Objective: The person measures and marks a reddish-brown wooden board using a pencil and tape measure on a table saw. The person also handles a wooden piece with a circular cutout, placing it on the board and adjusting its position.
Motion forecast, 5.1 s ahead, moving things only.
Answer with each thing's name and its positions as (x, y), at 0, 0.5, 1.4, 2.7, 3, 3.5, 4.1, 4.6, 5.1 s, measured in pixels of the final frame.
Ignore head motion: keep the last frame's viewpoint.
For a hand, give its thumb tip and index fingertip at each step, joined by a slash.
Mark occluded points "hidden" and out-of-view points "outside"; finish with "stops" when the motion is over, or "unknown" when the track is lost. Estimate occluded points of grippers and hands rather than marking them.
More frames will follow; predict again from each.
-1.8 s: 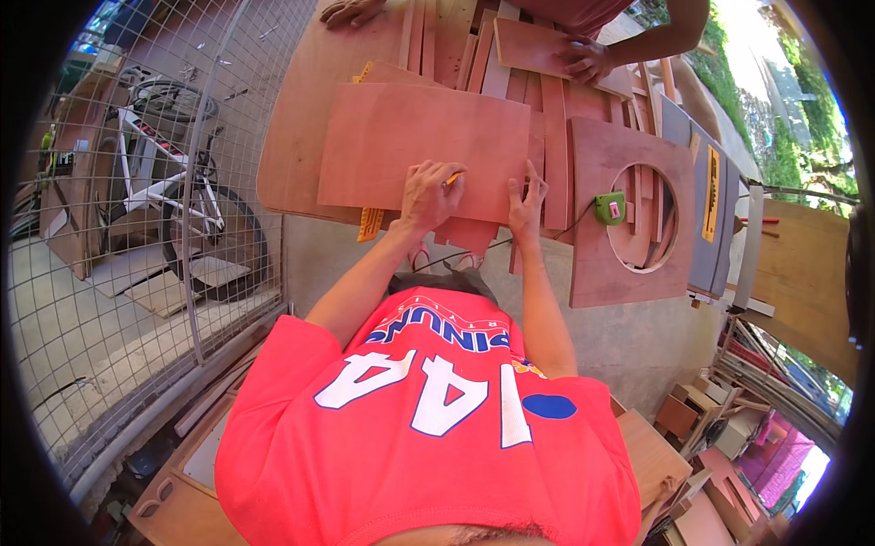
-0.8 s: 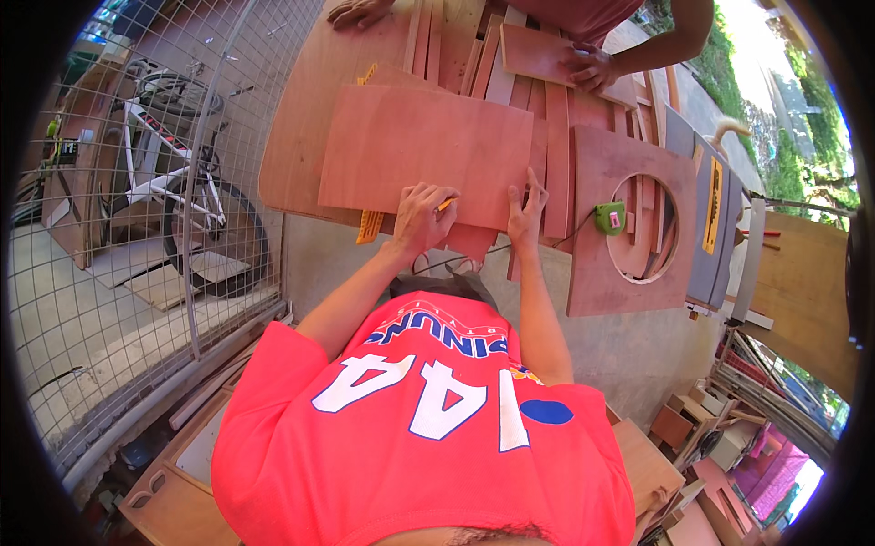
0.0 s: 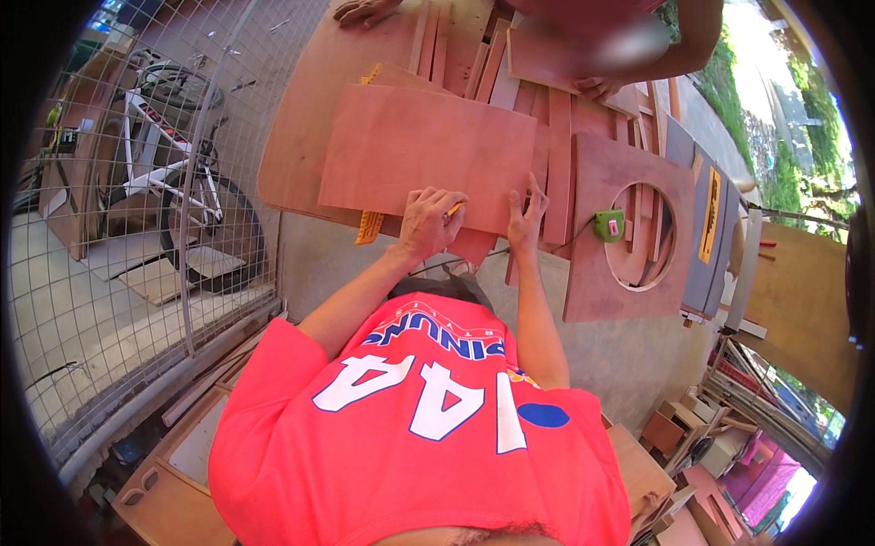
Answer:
yellow pencil: (453, 210) (385, 166) hidden (387, 240) (382, 188) (401, 176) (413, 161) (410, 179) (381, 158)
left hand: (459, 209)/(462, 199) (403, 164)/(409, 154) (335, 27)/(348, 22) (400, 248)/(417, 249) (388, 185)/(400, 181) (416, 177)/(417, 170) (426, 164)/(427, 159) (424, 178)/(425, 173) (398, 156)/(398, 154)
right hand: (512, 192)/(531, 175) (516, 198)/(532, 179) (571, 89)/(569, 85) (459, 253)/(449, 241) (505, 197)/(520, 182) (498, 204)/(512, 186) stops

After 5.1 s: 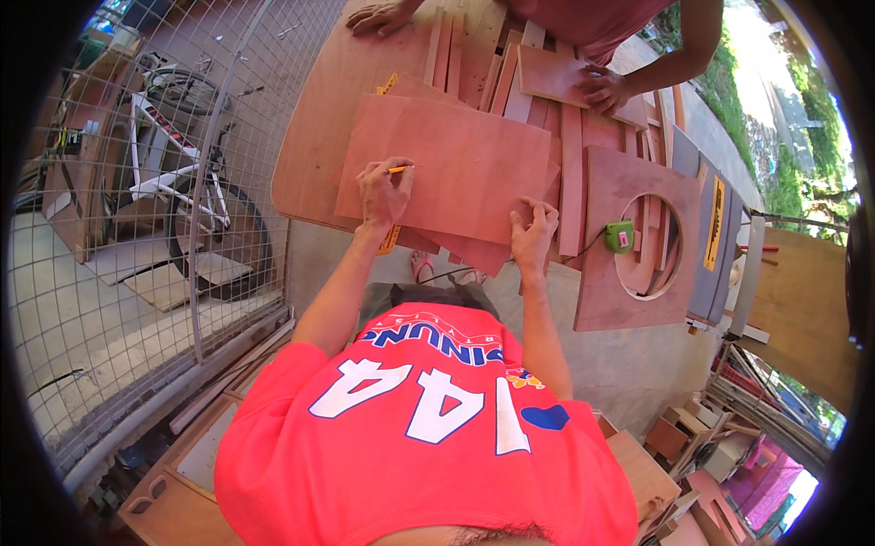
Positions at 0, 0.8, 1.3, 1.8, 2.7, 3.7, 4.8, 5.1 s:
yellow pencil: (398, 169) (405, 170) (404, 173) (438, 159) (448, 174) (448, 159) (452, 179) (443, 175)
left hand: (415, 167)/(414, 165) (421, 169)/(420, 165) (420, 169)/(419, 166) (452, 162)/(453, 159) (461, 177)/(462, 173) (461, 162)/(461, 159) (462, 179)/(463, 175) (456, 177)/(456, 173)

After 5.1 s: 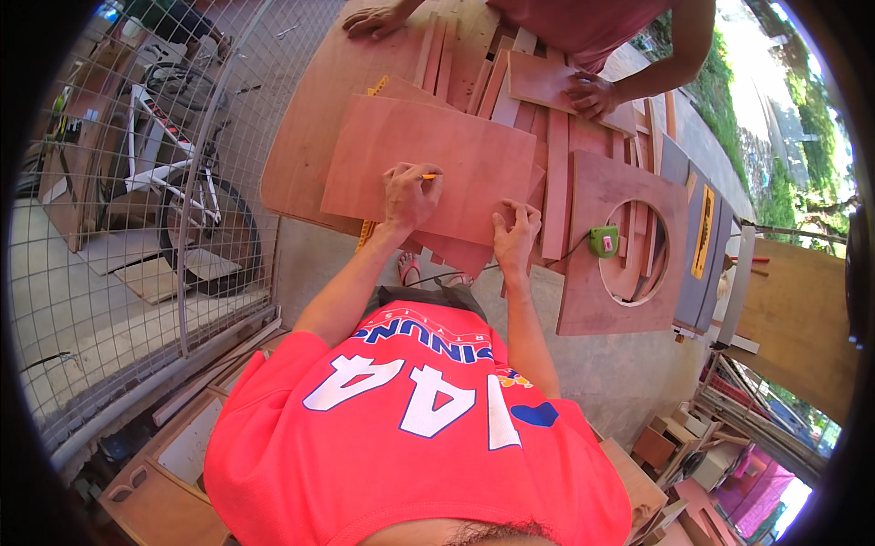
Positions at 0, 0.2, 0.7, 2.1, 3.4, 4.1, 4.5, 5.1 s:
yellow pencil: (428, 176) (440, 179) (430, 176) (437, 180) (458, 170) (427, 221) (366, 193) (404, 181)
left hand: (441, 178)/(441, 174) (451, 183)/(452, 177) (442, 178)/(441, 175) (448, 183)/(449, 178) (468, 172)/(468, 169) (423, 236)/(438, 220) (370, 193)/(374, 179) (418, 173)/(420, 165)
right hand: (495, 217)/(506, 203) (495, 218)/(506, 203) (495, 217)/(506, 202) (494, 217)/(504, 202) (493, 216)/(503, 202) (495, 217)/(505, 203) (493, 214)/(502, 199) (460, 178)/(466, 163)

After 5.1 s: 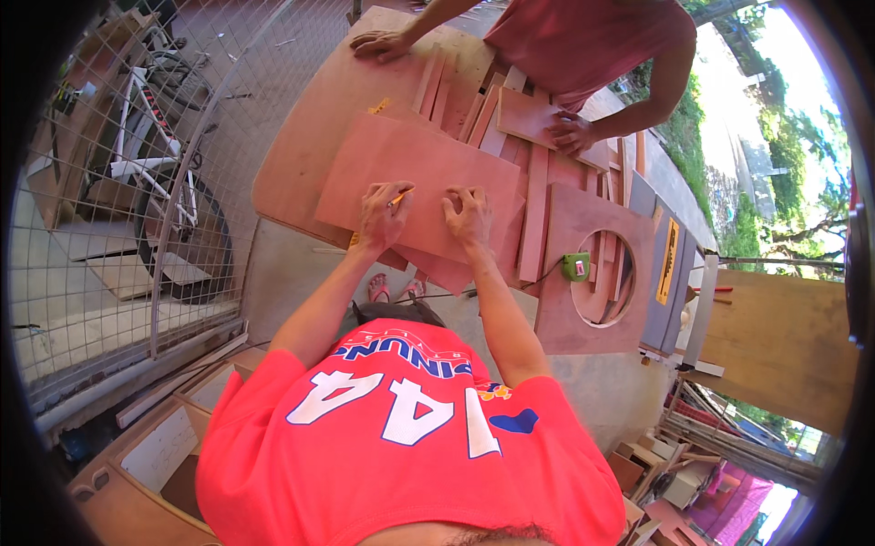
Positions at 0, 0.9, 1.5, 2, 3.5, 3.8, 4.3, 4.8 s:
yellow pencil: (396, 199) (454, 191) (350, 163) (465, 201) (355, 213) (428, 211) (434, 213) (434, 215)
left hand: (411, 193)/(412, 185) (461, 197)/(461, 192) (365, 166)/(362, 162) (471, 206)/(471, 202) (368, 212)/(369, 207) (436, 212)/(438, 199) (441, 214)/(445, 199) (440, 216)/(445, 206)
right hand: (446, 202)/(453, 188) (478, 210)/(486, 196) (478, 210)/(484, 198) (492, 220)/(503, 209) stops

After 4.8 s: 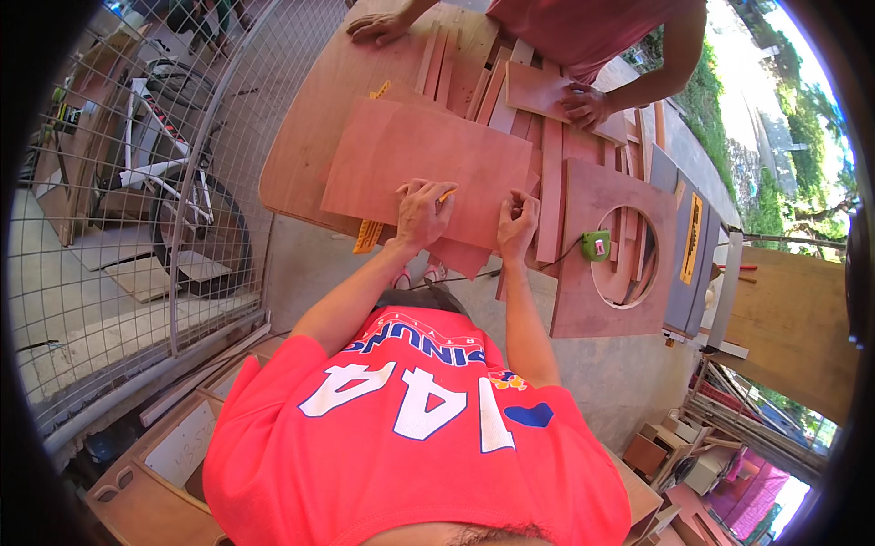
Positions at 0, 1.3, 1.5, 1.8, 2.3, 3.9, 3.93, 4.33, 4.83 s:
yellow pencil: (444, 197) (418, 222) (417, 211) (430, 185) (419, 183) (388, 178) (389, 179) (399, 173) (397, 154)
left hand: (451, 197)/(456, 187) (427, 224)/(431, 215) (424, 211)/(428, 203) (434, 186)/(438, 179) (424, 183)/(429, 177) (392, 178)/(396, 169) (393, 178)/(398, 170) (405, 172)/(410, 164) (410, 168)/(414, 161)
right hand: (507, 201)/(514, 192) (507, 202)/(514, 192) (508, 200)/(514, 192) (508, 200)/(514, 192) (508, 199)/(514, 191) (510, 204)/(517, 196) (511, 203)/(517, 195) (510, 198)/(514, 192) (466, 184)/(474, 170)

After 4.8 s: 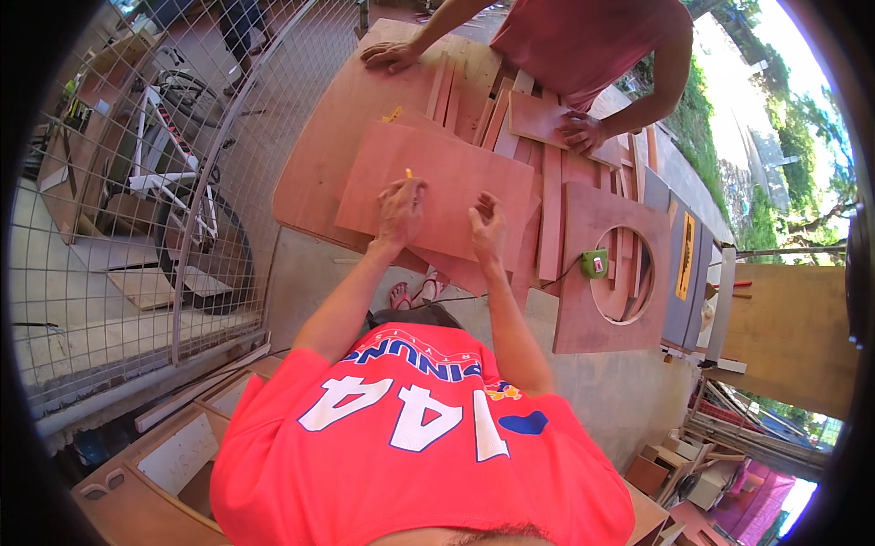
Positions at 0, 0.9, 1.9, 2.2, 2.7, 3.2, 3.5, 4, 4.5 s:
yellow pencil: (409, 176) (363, 163) (361, 165) (344, 163) (344, 172) (422, 224) (398, 199) (408, 210) (403, 205)
left hand: (420, 190)/(424, 183) (378, 176)/(375, 167) (378, 181)/(373, 170) (372, 179)/(362, 165) (367, 181)/(357, 167) (430, 242)/(438, 226) (406, 216)/(413, 198) (414, 227)/(420, 213) (409, 221)/(416, 208)
right hand: (472, 207)/(479, 194) (507, 223)/(526, 209) (509, 221)/(525, 207) (510, 220)/(531, 211) (510, 227)/(529, 223) stops

